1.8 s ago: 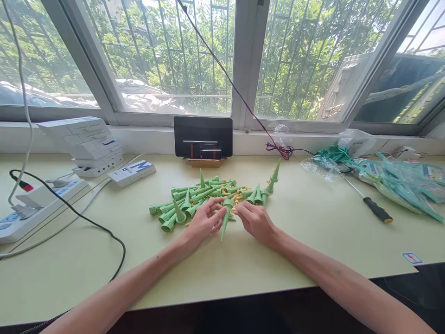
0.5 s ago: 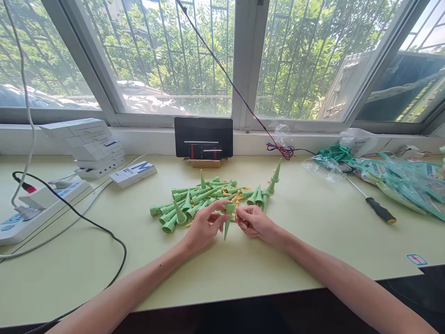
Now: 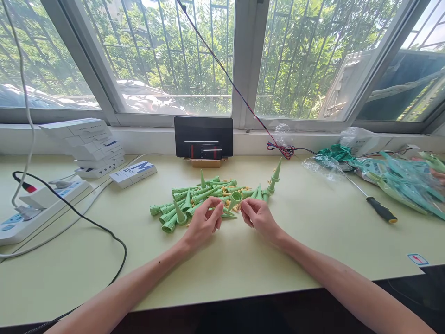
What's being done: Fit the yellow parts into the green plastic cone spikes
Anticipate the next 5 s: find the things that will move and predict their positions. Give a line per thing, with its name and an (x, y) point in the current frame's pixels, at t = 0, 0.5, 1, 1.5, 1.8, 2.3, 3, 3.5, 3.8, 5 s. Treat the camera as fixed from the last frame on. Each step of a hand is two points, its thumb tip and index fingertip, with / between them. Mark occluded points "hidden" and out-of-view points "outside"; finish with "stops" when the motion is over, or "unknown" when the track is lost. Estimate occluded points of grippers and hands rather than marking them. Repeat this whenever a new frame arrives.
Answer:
green plastic cone spike: (227, 214) (230, 209) (229, 213) (230, 210) (231, 210) (231, 210) (228, 223) stops
left hand: (224, 206)/(224, 209) (225, 205)/(225, 223) (230, 212)/(228, 222) (231, 219)/(233, 218) (231, 218)/(234, 220) (230, 212)/(232, 203) stops
right hand: (241, 202)/(245, 215) (238, 209)/(238, 216) (237, 213)/(240, 223) (237, 212)/(240, 224) (236, 210)/(241, 224) (239, 207)/(242, 218) (237, 215)/(239, 223) (235, 214)/(239, 225) (233, 212)/(237, 225) (234, 210)/(238, 224)

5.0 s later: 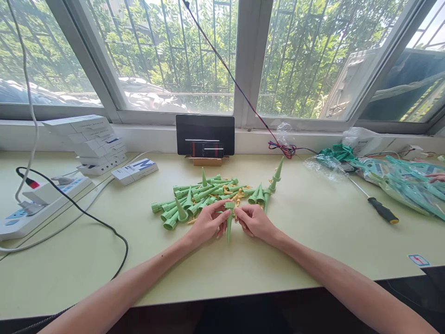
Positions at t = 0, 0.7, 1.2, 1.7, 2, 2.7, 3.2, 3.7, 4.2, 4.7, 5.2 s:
left hand: (233, 212)/(235, 202) (233, 212)/(237, 205) (232, 212)/(233, 208) (230, 214)/(229, 215) (230, 216)/(226, 220) (225, 207)/(224, 215) stops
right hand: (234, 208)/(239, 223) (237, 208)/(238, 226) (245, 198)/(247, 213) (246, 196)/(247, 208) (246, 196)/(248, 209) (245, 198)/(247, 208) (246, 203)/(240, 197) (242, 204)/(234, 201) (245, 205)/(236, 203) (245, 206)/(238, 207) (244, 204)/(242, 207)

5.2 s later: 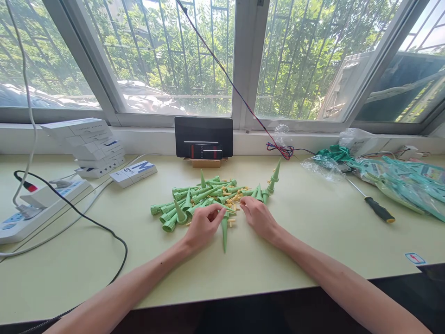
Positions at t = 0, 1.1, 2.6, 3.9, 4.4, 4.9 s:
green plastic cone spike: (225, 229) (225, 228) (225, 228) (221, 221) stops
small yellow plastic part: (241, 204) (230, 210) (237, 205) (238, 205) (235, 208) (232, 210)
left hand: (226, 210)/(223, 219) (229, 213)/(228, 219) (228, 213)/(228, 213) (224, 207)/(222, 207) stops
right hand: (243, 205)/(240, 208) (235, 214)/(231, 212) (241, 207)/(239, 208) (240, 205)/(237, 207) (237, 210)/(235, 210) (235, 212)/(234, 210)

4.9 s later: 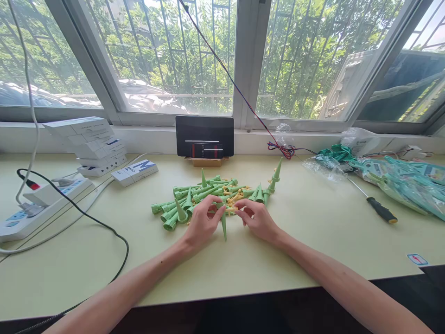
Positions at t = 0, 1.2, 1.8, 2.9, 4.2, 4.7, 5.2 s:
right hand: (236, 211)/(235, 210) (235, 212)/(234, 211) (235, 211)/(234, 211) (236, 209)/(238, 219) (237, 210)/(239, 227) (238, 208)/(238, 215) (234, 219)/(234, 213)

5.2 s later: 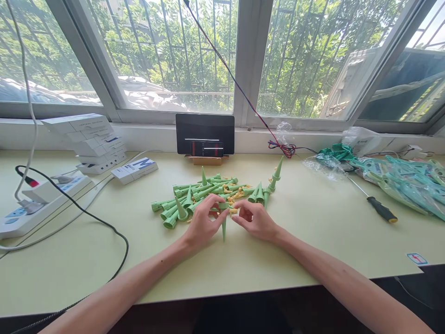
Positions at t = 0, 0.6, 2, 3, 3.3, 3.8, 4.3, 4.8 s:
right hand: (234, 218)/(234, 212) (233, 219)/(236, 220) (235, 214)/(239, 221) (235, 216)/(234, 212) (235, 215)/(235, 213) (236, 211)/(238, 221) (235, 214)/(235, 212) (235, 213)/(236, 215)

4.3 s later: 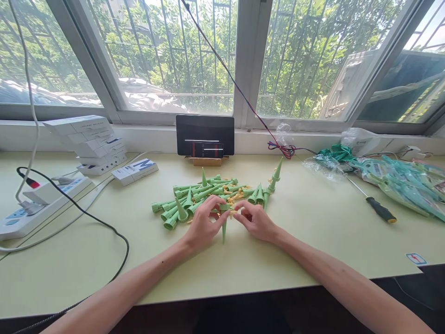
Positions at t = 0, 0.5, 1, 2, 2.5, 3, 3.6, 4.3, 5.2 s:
right hand: (235, 215)/(235, 213) (235, 214)/(236, 215) (236, 213)/(239, 219) (235, 214)/(235, 212) (235, 213)/(238, 216) (237, 212)/(241, 219) (237, 209)/(240, 223) (235, 207)/(239, 220) (236, 213)/(243, 222)

